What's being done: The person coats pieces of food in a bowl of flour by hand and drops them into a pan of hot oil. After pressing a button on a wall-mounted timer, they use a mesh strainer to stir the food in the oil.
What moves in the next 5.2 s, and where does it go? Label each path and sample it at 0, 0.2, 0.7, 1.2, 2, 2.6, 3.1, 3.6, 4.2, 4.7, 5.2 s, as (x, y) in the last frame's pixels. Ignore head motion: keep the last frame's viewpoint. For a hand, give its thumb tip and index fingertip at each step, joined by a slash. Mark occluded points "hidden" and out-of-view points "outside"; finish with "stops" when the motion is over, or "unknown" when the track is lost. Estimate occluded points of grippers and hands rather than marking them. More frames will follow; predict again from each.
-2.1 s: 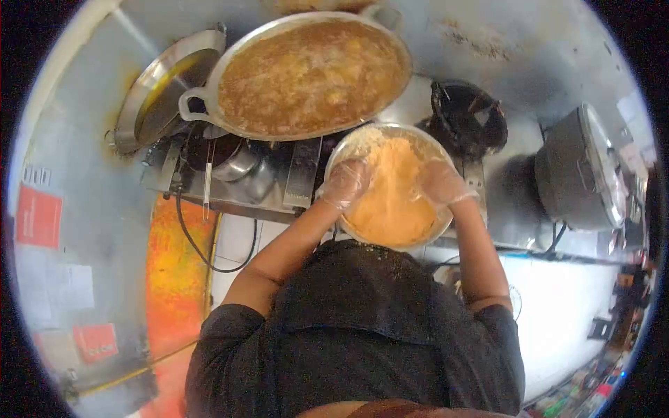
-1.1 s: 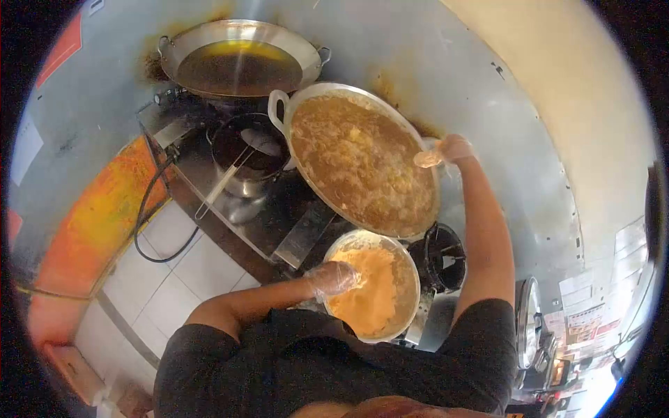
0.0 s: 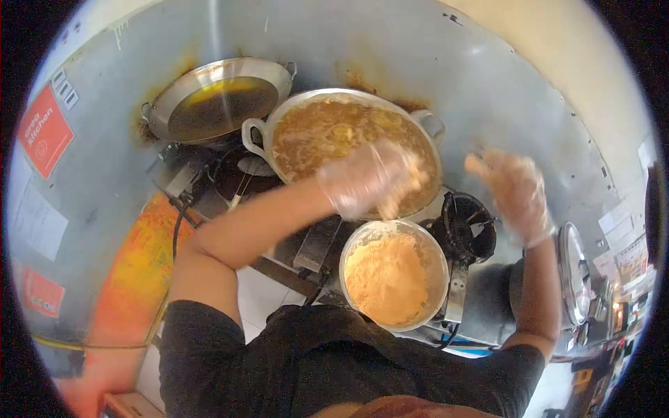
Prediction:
flour-coated food piece: (393, 201) (346, 141) hidden hidden hidden hidden hidden hidden hidden hidden hidden
left hand: (406, 183)/(404, 179) (340, 127)/(341, 117) (324, 113)/(326, 102) unknown
right hand: (488, 172)/(486, 165) (473, 258)/(478, 255) (471, 321)/(474, 318) unknown

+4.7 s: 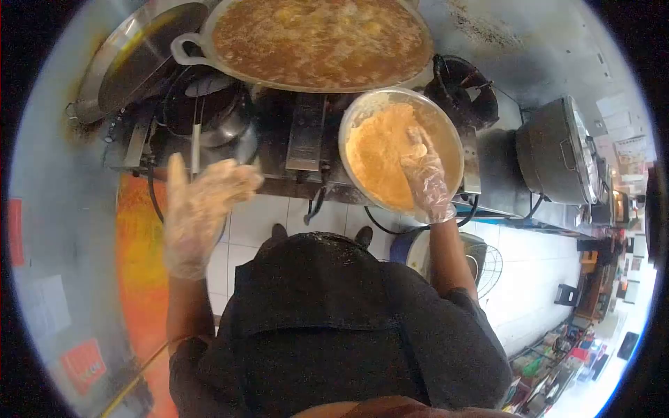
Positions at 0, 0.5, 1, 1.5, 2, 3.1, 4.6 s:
right hand: (407, 162)/(411, 138) (396, 171)/(401, 154) (406, 166)/(415, 152) (398, 163)/(408, 149) (400, 160)/(407, 140) (406, 171)/(415, 152) (418, 168)/(419, 145)

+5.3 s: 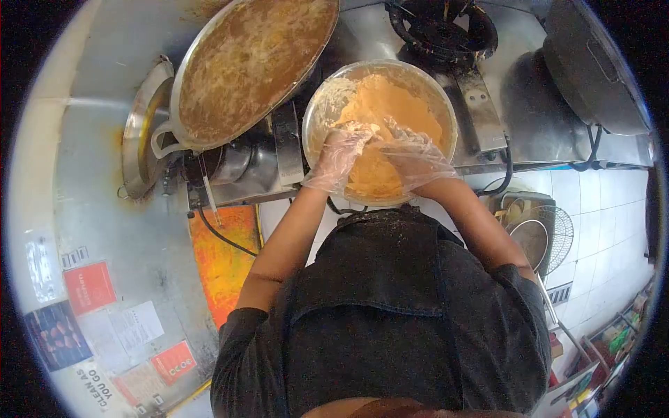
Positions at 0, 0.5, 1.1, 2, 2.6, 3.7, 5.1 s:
left hand: (369, 138)/(375, 136) (349, 124)/(350, 120) (350, 137)/(350, 128) (365, 125)/(375, 110) (356, 117)/(353, 110) (362, 113)/(363, 117) (343, 118)/(383, 122)
right hand: (397, 168)/(381, 149) (398, 178)/(376, 159) (413, 180)/(392, 173) (412, 189)/(396, 180) (399, 182)/(390, 161) (421, 168)/(395, 158) (382, 114)/(384, 120)

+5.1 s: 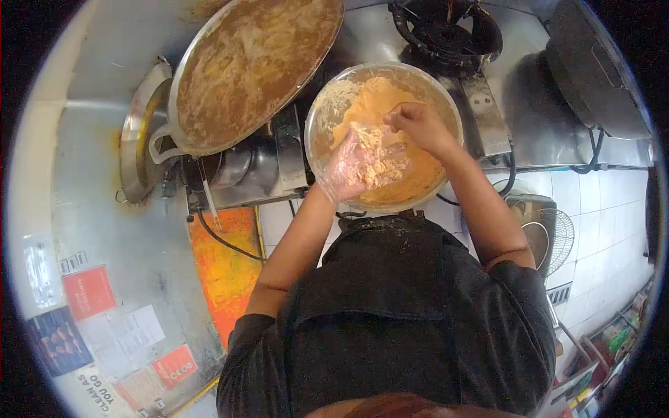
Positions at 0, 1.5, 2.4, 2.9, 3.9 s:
left hand: (348, 124)/(388, 129) (329, 129)/(363, 121) (360, 214)/(374, 194) (299, 238)/(300, 231) (260, 296)/(257, 290)
right hand: (387, 119)/(389, 125) (389, 148)/(385, 159) (425, 106)/(428, 112) (415, 127)/(420, 128) (212, 213)/(223, 210)

